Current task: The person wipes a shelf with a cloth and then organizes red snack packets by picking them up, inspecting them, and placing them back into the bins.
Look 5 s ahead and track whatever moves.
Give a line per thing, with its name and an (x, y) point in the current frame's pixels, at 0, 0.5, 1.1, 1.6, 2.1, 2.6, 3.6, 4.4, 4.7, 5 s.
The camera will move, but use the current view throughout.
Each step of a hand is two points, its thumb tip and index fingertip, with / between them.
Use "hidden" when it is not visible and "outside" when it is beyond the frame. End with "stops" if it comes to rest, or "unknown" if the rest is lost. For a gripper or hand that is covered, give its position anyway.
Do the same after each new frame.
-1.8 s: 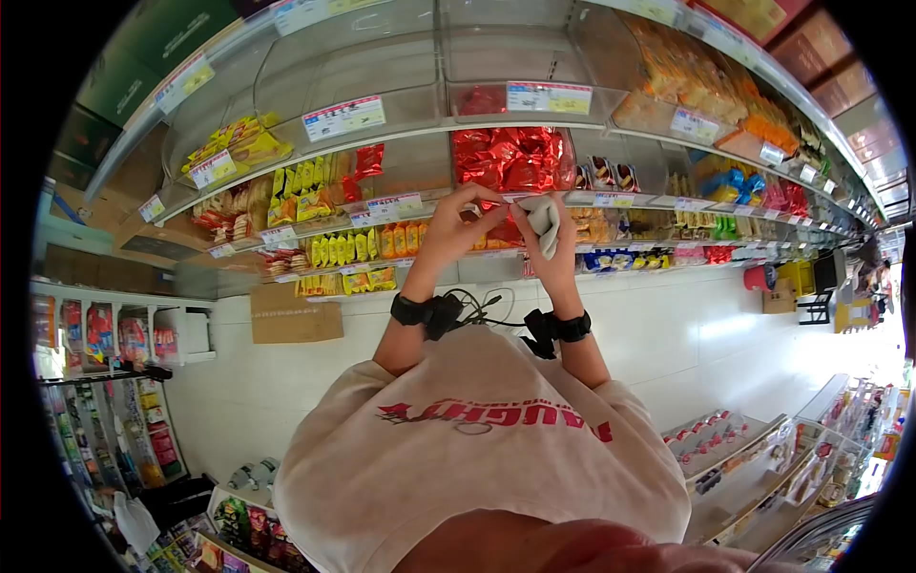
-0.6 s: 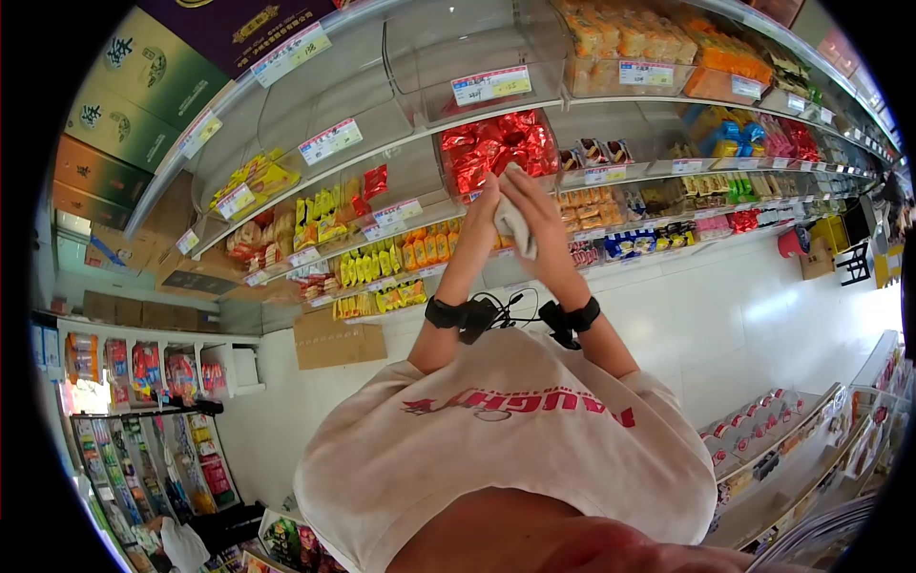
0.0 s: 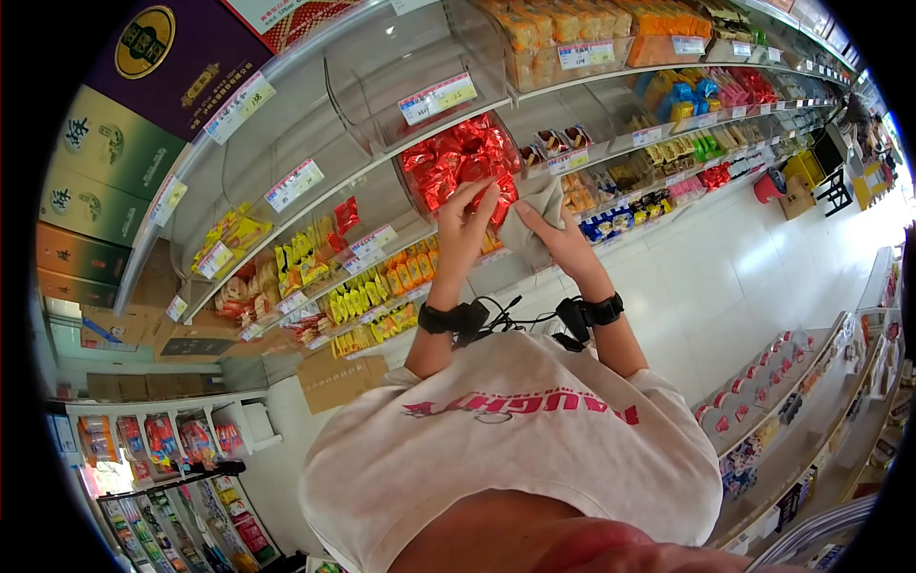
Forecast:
gray cleaning cloth: (541, 218) (531, 196) (482, 234) (502, 209) (496, 219) (441, 234) (462, 231) (469, 161) (448, 165) (455, 150)
red foil snack packet: (494, 195) (458, 196) (450, 210) (451, 223) (439, 222) (408, 273) (438, 269) hidden hidden hidden
left hand: (496, 190)/(495, 180) (438, 189)/(441, 182) (429, 207)/(429, 198) (434, 209)/(434, 202) (436, 218)/(432, 203) (415, 265)/(403, 249) (439, 265)/(436, 252) (452, 139)/(454, 137) (437, 151)/(430, 147) (378, 172)/(390, 175)
right hand: (526, 204)/(518, 200) (522, 193)/(524, 178) (464, 234)/(469, 217) (482, 208)/(479, 200) (466, 229)/(469, 218) (413, 247)/(418, 237) (442, 241)/(451, 239) (474, 173)/(467, 130) (451, 170)/(445, 143) (439, 147)/(440, 137)

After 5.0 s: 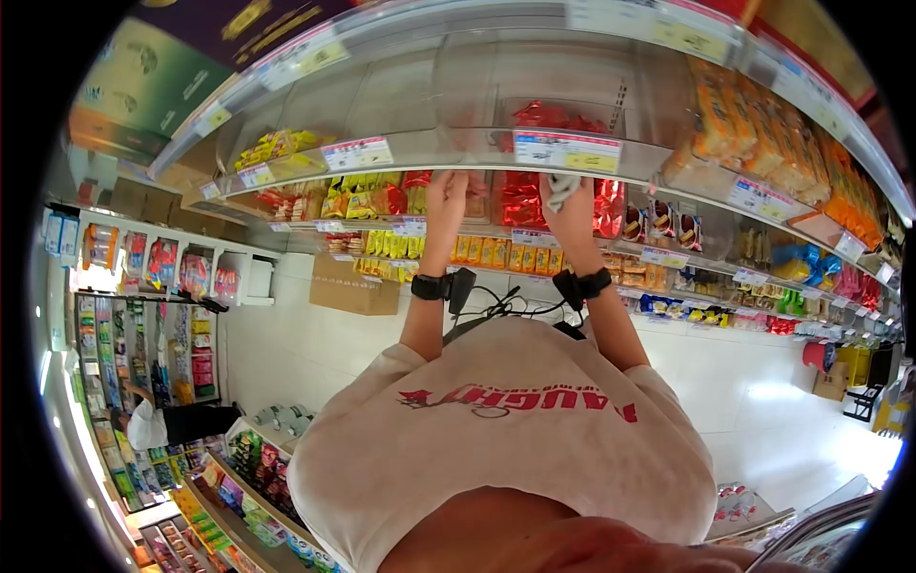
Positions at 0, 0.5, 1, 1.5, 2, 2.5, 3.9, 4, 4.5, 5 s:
gray cleaning cloth: (561, 191) (421, 181) (416, 180) (410, 179) (502, 190) (467, 205) (429, 219) (422, 218) (450, 218) (531, 247)
red foil snack packet: (396, 201) (394, 191) (391, 181) (388, 171) (429, 199) (439, 208) (414, 208) (417, 211) (420, 215) (488, 247)
left hand: (466, 169)/(477, 177) (396, 181)/(393, 168) (392, 187)/(386, 170) (378, 165)/(382, 161) (407, 194)/(410, 193) (421, 192)/(431, 194) (407, 209)/(411, 194) (409, 212)/(416, 197) (406, 213)/(414, 200) (468, 247)/(473, 237)
right hand: (546, 177)/(553, 166) (396, 178)/(408, 175) (401, 175)/(411, 178) (388, 191)/(406, 175) (479, 189)/(483, 179) (443, 207)/(447, 206) (407, 212)/(424, 190) (400, 216)/(419, 188) (438, 214)/(447, 210) (503, 235)/(515, 223)

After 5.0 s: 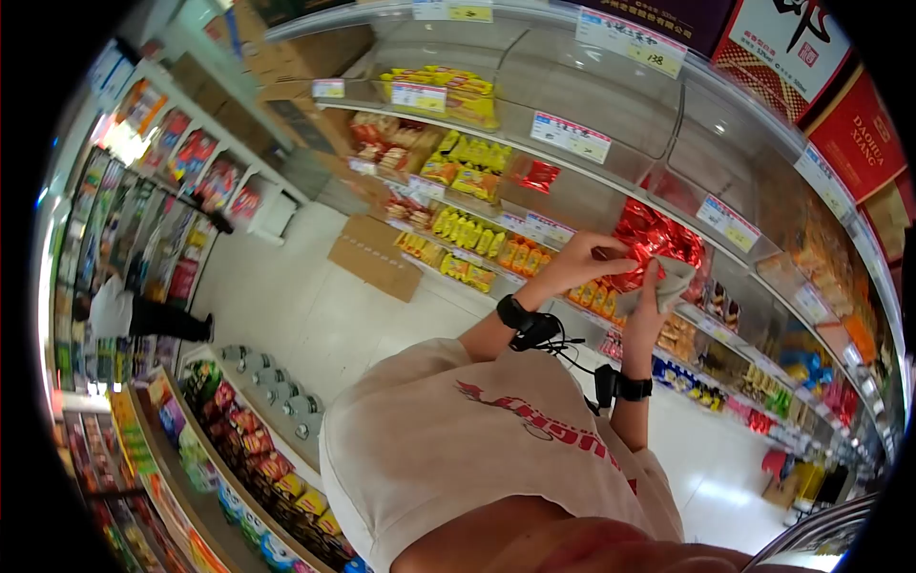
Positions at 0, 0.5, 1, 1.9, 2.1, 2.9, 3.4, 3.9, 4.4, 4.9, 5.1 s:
gray cleaning cloth: (668, 282) (669, 289) (673, 281) (658, 285) (639, 288) (631, 282) (634, 267) (661, 294) (696, 282) (692, 271) (666, 270)
red foil snack packet: (631, 269) (639, 281) (647, 292) (613, 267) (606, 258) (586, 243) (586, 251) (629, 265) (677, 271) hidden hidden
left hand: (629, 263)/(627, 255) (638, 287)/(629, 275) (663, 317)/(647, 287) (601, 264)/(607, 257) (594, 260)/(598, 256) (583, 251)/(581, 245) (576, 247)/(583, 234) (626, 246)/(632, 235) (692, 257)/(688, 264) (684, 254)/(697, 238) (680, 246)/(685, 237)
right hand: (655, 264)/(656, 258) (649, 284)/(651, 274) (665, 285)/(655, 265) (639, 279)/(643, 265) (631, 277)/(634, 269) (606, 271)/(607, 266) (618, 261)/(619, 251) (642, 283)/(648, 279) (680, 272)/(682, 271) (682, 277)/(704, 251) (663, 280)/(679, 251)

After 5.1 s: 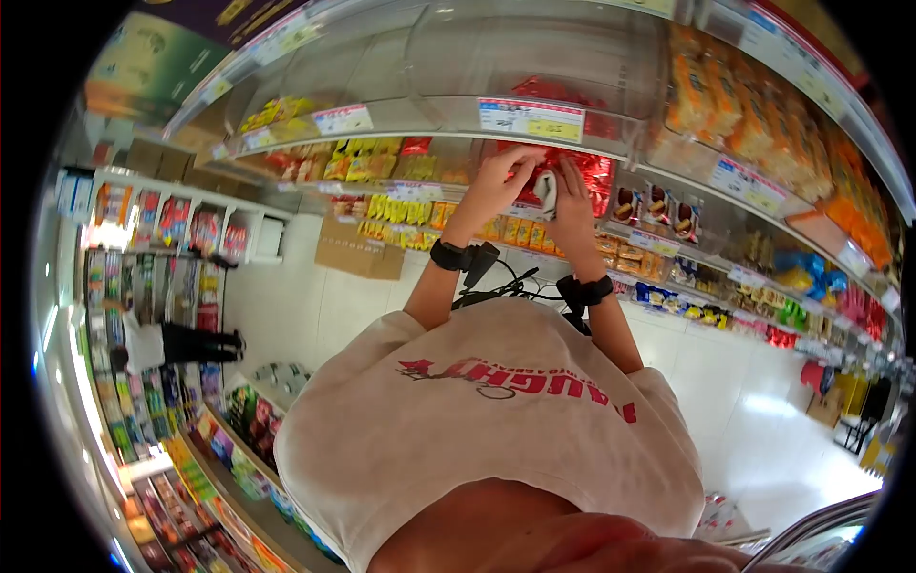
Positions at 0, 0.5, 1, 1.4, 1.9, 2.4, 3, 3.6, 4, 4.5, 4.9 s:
gray cleaning cloth: (547, 192) (520, 188) (428, 149) (430, 159) (389, 154) (438, 181) (521, 224) (573, 268) (531, 244) (503, 239) (496, 253)
red foil snack packet: (415, 146) (415, 146) (415, 146) (415, 151) (414, 159) (414, 169) (459, 213) (524, 253) (489, 253) (450, 249) (447, 244)
left hand: (533, 164)/(542, 150) (429, 154)/(435, 146) (420, 138)/(425, 136) (413, 143)/(413, 134) (390, 131)/(408, 131) (403, 163)/(411, 169) (452, 212)/(454, 204) (526, 256)/(510, 236) (501, 272)/(507, 242) (453, 253)/(457, 239) (448, 254)/(460, 237)
right hand: (550, 204)/(556, 166) (500, 193)/(502, 177) (405, 143)/(429, 139) (410, 136)/(414, 135) (384, 165)/(386, 143) (420, 175)/(429, 178) (499, 219)/(506, 219) (554, 255)/(553, 246) (536, 239)/(522, 222) (476, 234)/(492, 229) (475, 250)/(477, 250)

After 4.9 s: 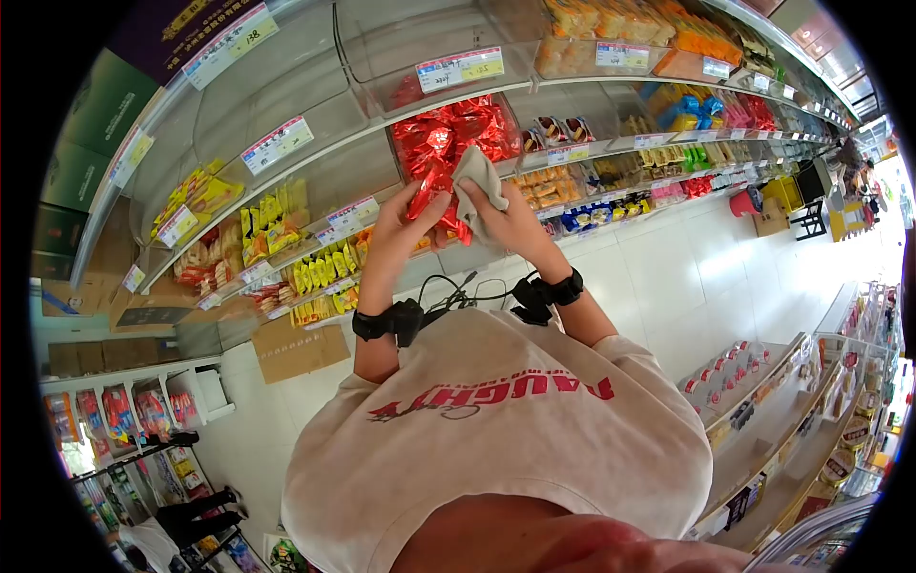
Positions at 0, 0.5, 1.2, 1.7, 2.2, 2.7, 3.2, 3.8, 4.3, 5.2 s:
gray cleaning cloth: (479, 186) (488, 182) (438, 205) (522, 186) (607, 192) (589, 179) (535, 174) (506, 180) (548, 149) (558, 125)
red foil snack packet: (435, 199) (436, 211) (385, 205) (454, 196) (581, 193) (563, 194) (494, 200) (474, 199) (526, 179) (440, 186)
left hand: (446, 200)/(443, 188) (439, 215)/(431, 193) (395, 237)/(391, 212) (463, 207)/(448, 196) (585, 191)/(568, 175) (572, 194)/(557, 169) (489, 201)/(477, 183) (464, 205)/(462, 199) (516, 183)/(509, 176) (436, 189)/(421, 189)
right hand: (463, 190)/(459, 198) (461, 192)/(464, 198) (402, 198)/(403, 192) (510, 181)/(500, 180) (598, 190)/(588, 184) (585, 179)/(575, 175) (521, 185)/(517, 183) (508, 177)/(498, 185) (540, 158)/(538, 156) (570, 99)/(569, 99)

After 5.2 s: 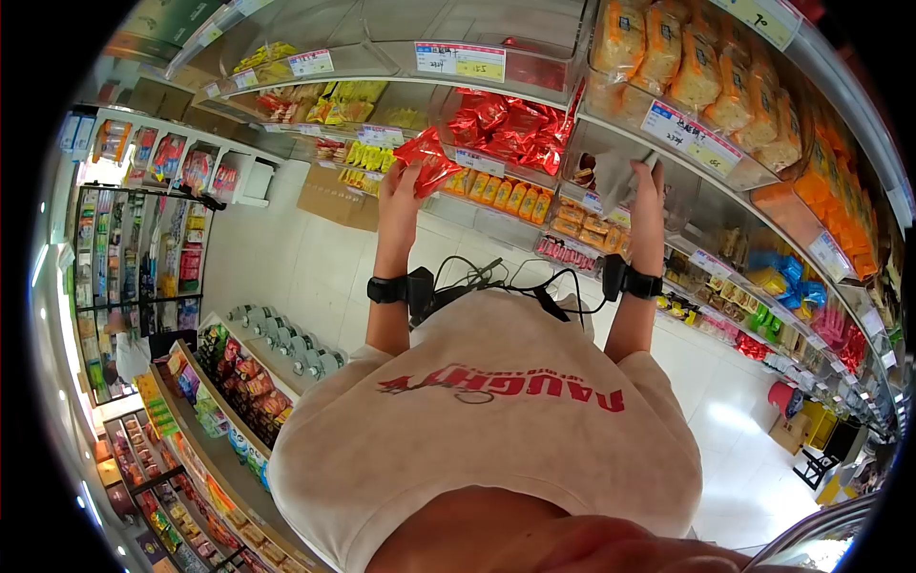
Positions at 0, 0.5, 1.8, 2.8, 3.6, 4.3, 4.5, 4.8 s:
gray cleaning cloth: (618, 176) (626, 181) (546, 154) stops
red foil snack packet: (426, 160) (406, 134) (353, 126) (365, 144) (355, 122) (365, 125) (363, 117) (348, 112)
red foil snack packet: hidden hidden hidden (382, 133) (516, 134) (374, 126) (363, 124) (351, 111)
left hand: (413, 162)/(415, 153) (401, 137)/(408, 128) (349, 126)/(365, 115) (357, 130)/(376, 125) (348, 112)/(369, 106) (357, 119)/(388, 122) (352, 116)/(388, 121) (335, 110)/(371, 111)
right hand: (636, 157)/(652, 158) (630, 184)/(660, 174) (345, 150)/(350, 124) (387, 132)/(397, 130) (501, 146)/(527, 150) (377, 137)/(392, 117) (367, 132)/(379, 112) (359, 112)/(365, 96)

